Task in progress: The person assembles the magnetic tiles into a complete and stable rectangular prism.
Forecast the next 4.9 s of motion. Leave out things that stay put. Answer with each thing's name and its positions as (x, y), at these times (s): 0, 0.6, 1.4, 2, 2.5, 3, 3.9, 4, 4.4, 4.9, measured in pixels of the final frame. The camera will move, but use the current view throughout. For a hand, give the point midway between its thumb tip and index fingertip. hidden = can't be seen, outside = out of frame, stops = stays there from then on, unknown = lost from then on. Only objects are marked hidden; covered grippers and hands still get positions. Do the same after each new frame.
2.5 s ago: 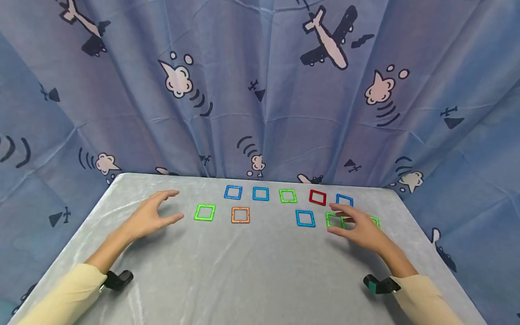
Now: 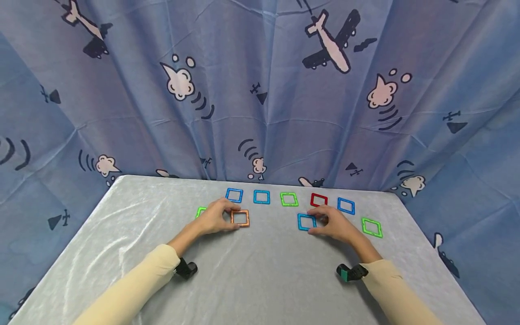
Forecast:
orange square magnetic tile: (241, 218) (239, 217) (244, 215) (248, 215) (252, 217) (255, 218) (259, 221) stops
blue square magnetic tile: (307, 222) (308, 221) (301, 221) (295, 221) (288, 221) (283, 221) (277, 221) stops
left hand: (249, 217) (248, 216) (253, 215) (257, 216) (260, 217) (264, 218) (268, 220) (268, 220) (269, 222) (259, 219)
right hand: (316, 222) (317, 222) (309, 222) (302, 222) (296, 221) (290, 220) (285, 221) stops

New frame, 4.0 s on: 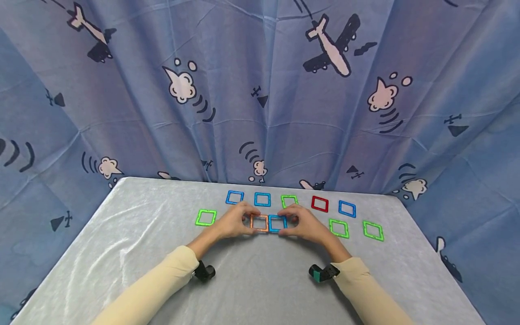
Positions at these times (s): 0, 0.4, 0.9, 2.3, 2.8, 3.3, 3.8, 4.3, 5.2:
left hand: (268, 223) (269, 225) (260, 221) (191, 216) (193, 215) (207, 214) (214, 217) (214, 217) (220, 212)

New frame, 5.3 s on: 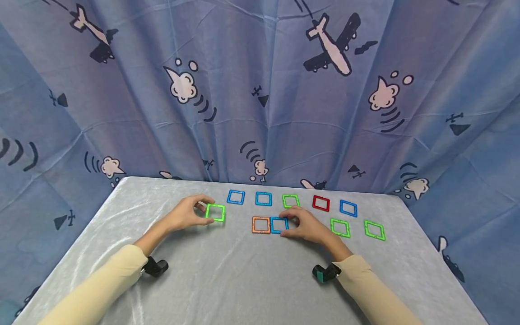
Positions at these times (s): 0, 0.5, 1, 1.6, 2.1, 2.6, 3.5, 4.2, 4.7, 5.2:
green square magnetic tile: (215, 212) (224, 210) (231, 211) (241, 218) (244, 219) (247, 219) (250, 217) stops
left hand: (224, 211) (232, 210) (239, 210) (251, 216) (253, 217) (256, 217) (263, 217) stops
right hand: (287, 225) (287, 225) (287, 225) (287, 225) (287, 225) (287, 225) (287, 225) (288, 226) (305, 219) (331, 225)

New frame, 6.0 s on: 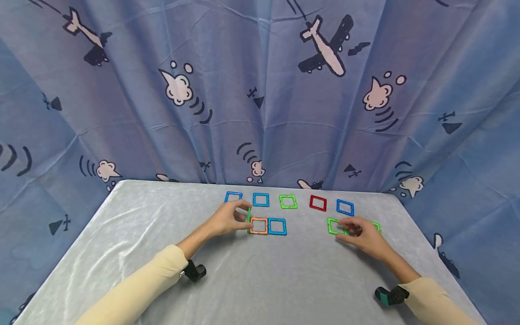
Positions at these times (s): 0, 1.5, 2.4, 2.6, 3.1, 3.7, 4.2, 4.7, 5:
green square magnetic tile: (337, 227) (337, 228) (313, 219) (303, 219) (284, 226) (276, 230) (268, 231) (261, 232) (258, 231)
right hand: (345, 230) (345, 233) (322, 224) (313, 223) (297, 225) (286, 226) (276, 226) (269, 225) (265, 225)

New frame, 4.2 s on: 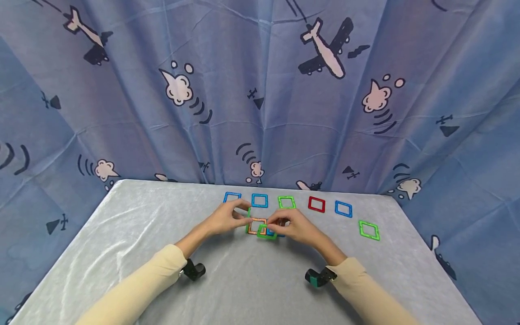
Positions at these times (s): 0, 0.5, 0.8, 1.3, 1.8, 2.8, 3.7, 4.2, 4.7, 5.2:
green square magnetic tile: (267, 232) (260, 233) (257, 232) stops
right hand: (275, 227) (268, 226) (264, 226) (263, 226) (263, 225) (281, 220) (337, 228) (359, 229) (372, 230) (377, 235)

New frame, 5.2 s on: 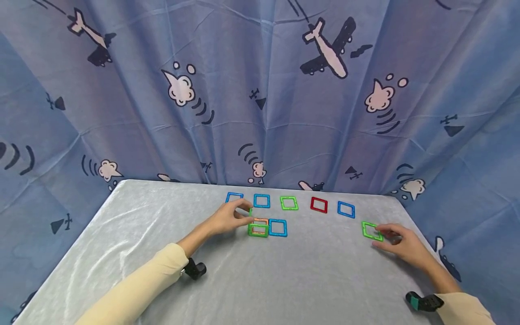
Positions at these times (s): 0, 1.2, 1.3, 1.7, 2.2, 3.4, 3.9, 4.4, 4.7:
green square magnetic tile: (373, 231) (372, 231) (372, 231) (372, 231) (360, 223) (311, 222) (299, 227) (291, 233) (284, 234)
right hand: (380, 236) (378, 236) (378, 237) (379, 235) (370, 225) (321, 217) (309, 221) (299, 226) (291, 228)

